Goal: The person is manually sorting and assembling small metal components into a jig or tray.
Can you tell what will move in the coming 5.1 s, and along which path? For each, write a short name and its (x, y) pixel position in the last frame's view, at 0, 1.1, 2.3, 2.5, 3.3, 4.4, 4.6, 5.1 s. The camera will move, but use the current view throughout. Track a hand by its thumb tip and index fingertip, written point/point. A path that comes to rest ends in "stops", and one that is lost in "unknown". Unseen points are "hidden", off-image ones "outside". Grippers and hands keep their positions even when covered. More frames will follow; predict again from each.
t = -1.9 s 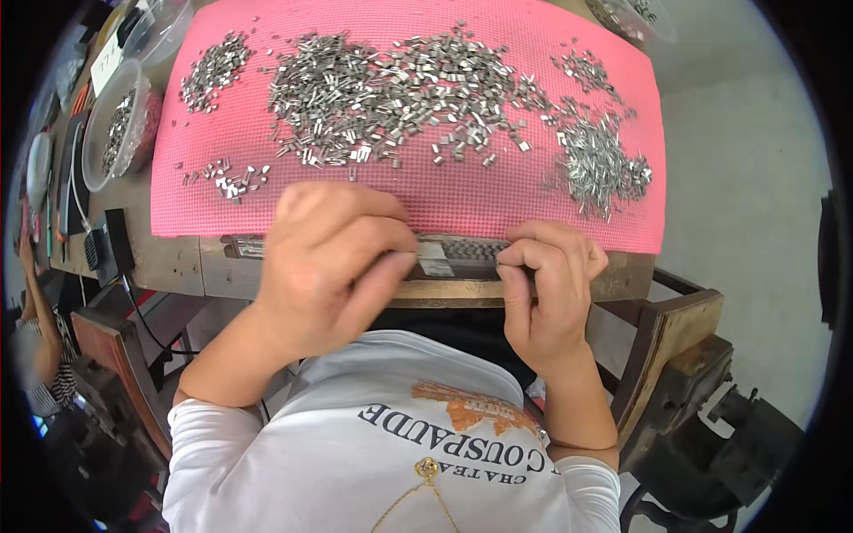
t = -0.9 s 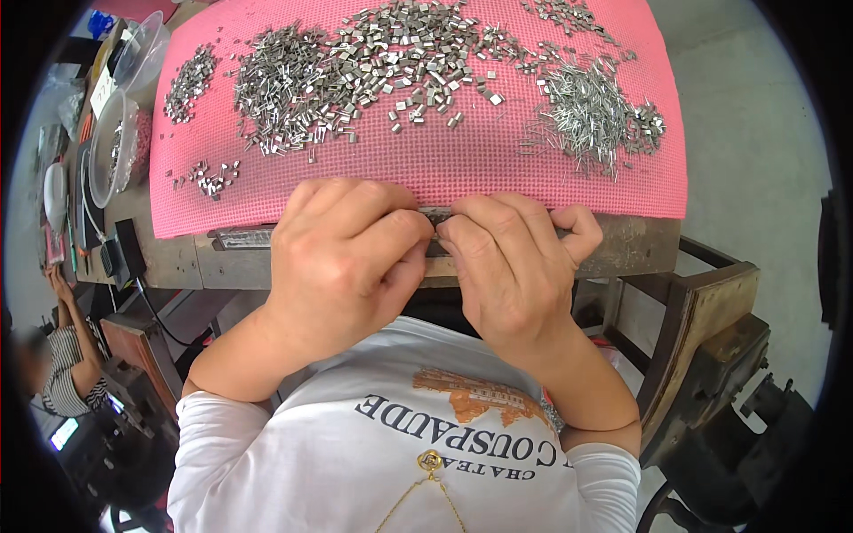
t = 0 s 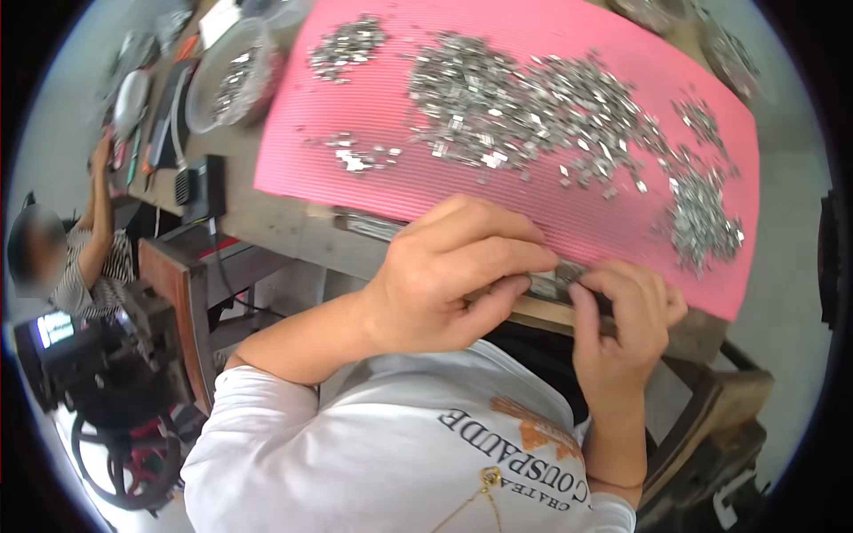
left hand: (499, 265)/(531, 241) (325, 190)/(343, 166) (344, 151)/(348, 140) (342, 156)/(345, 147) (356, 153)/(353, 144) (349, 158)/(351, 141) (340, 165)/(333, 152) (343, 166)/(336, 156)
right hand: (579, 290)/(588, 283) (532, 261)/(526, 242) (531, 264)/(530, 246) (535, 260)/(533, 244) (411, 192)/(399, 187) (416, 158)/(404, 155) (385, 154)/(372, 150) (377, 150)/(366, 140)

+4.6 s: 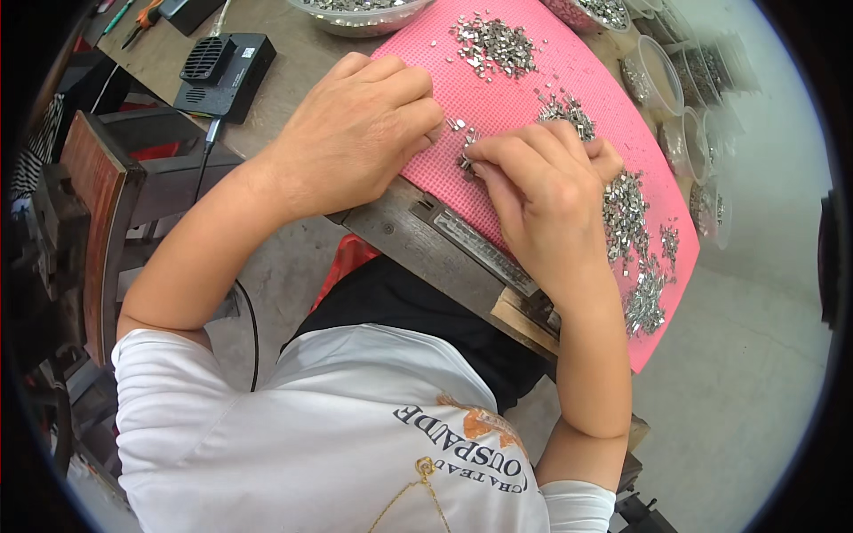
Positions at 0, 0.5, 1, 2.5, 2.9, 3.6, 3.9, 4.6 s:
dark slotted metal assembly jig: (541, 309) (541, 309) (541, 309) (541, 309) (549, 323) (537, 328) (543, 327) (557, 317)
left hand: (415, 143)/(422, 129) (417, 146)/(422, 134) (468, 178)/(481, 180) (533, 315)/(553, 312) (527, 331)/(572, 302) (478, 319)/(512, 307) (484, 318)/(516, 310) (581, 223)/(604, 196)
right hand: (484, 166)/(480, 157) (475, 157)/(477, 144) (589, 329)/(595, 325) (558, 340)/(574, 331) (575, 352)/(603, 337) (556, 356)/(581, 353) (558, 355)/(584, 351) (589, 263)/(618, 220)

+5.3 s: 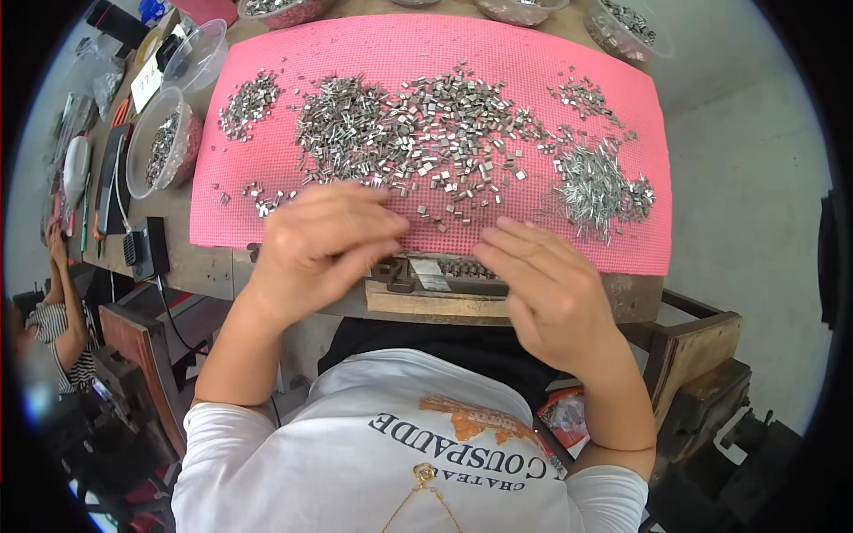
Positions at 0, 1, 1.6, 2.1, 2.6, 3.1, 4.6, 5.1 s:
left hand: (388, 247)/(396, 226) (413, 200)/(412, 186) (403, 188)/(405, 176) (387, 214)/(385, 206) (384, 220)/(391, 209) (381, 218)/(389, 209) (426, 283)/(441, 263) (383, 232)/(390, 200)
right hand: (507, 291)/(482, 250) (515, 233)/(513, 216) (511, 184)/(503, 169) (520, 206)/(517, 196) (514, 206)/(515, 195) (506, 213)/(505, 200) (488, 288)/(487, 264) (505, 269)/(503, 249)

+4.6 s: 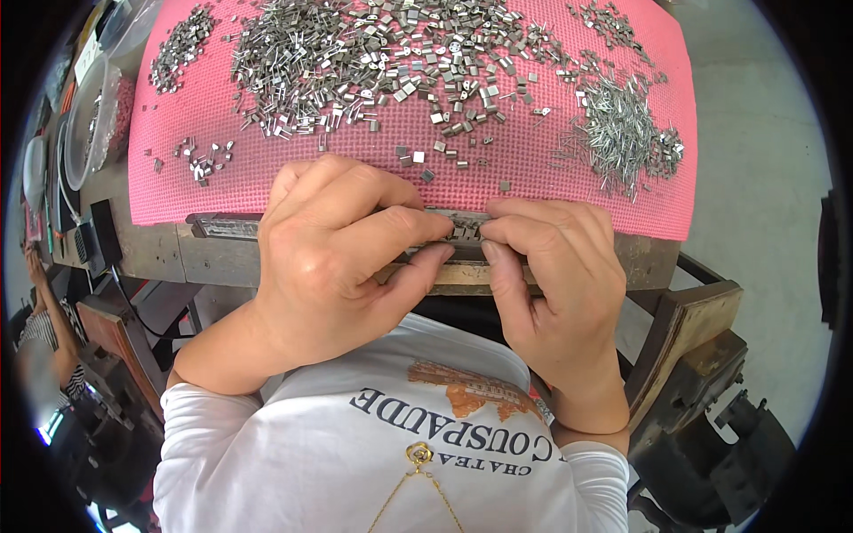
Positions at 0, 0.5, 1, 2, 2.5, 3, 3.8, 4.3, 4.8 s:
flat rectangular metal link: hidden hidden hidden (453, 156) (447, 154) (465, 162) (447, 155) (539, 237) (491, 233)
left hand: (412, 247)/(432, 225) (354, 187)/(360, 145) (375, 165)/(395, 141) (397, 171)/(406, 155) (386, 187)/(386, 170) (388, 179)/(392, 161) (381, 180)/(391, 164) (420, 238)/(436, 229) (443, 240)/(467, 232)
right hand: (490, 254)/(492, 227) (512, 231)/(513, 209) (471, 186)/(480, 175) (465, 176)/(477, 165) (464, 167)/(466, 159) (485, 179)/(482, 159) (467, 166)/(468, 150) (546, 243)/(548, 235) (498, 252)/(509, 221)

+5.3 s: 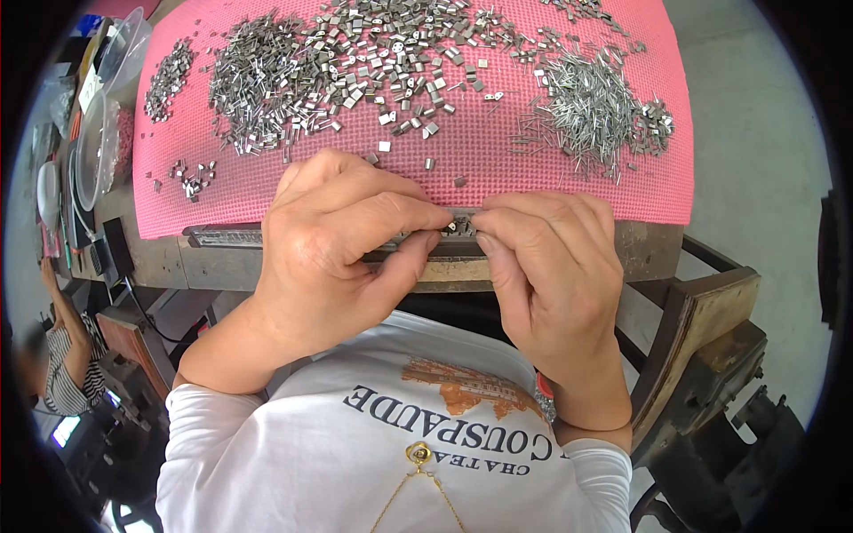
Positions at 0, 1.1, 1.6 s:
left hand: (414, 236)/(434, 221) (341, 173)/(345, 138) (361, 168)/(367, 142)
right hand: (489, 245)/(487, 220) (476, 190)/(481, 181) (486, 168)/(485, 158)

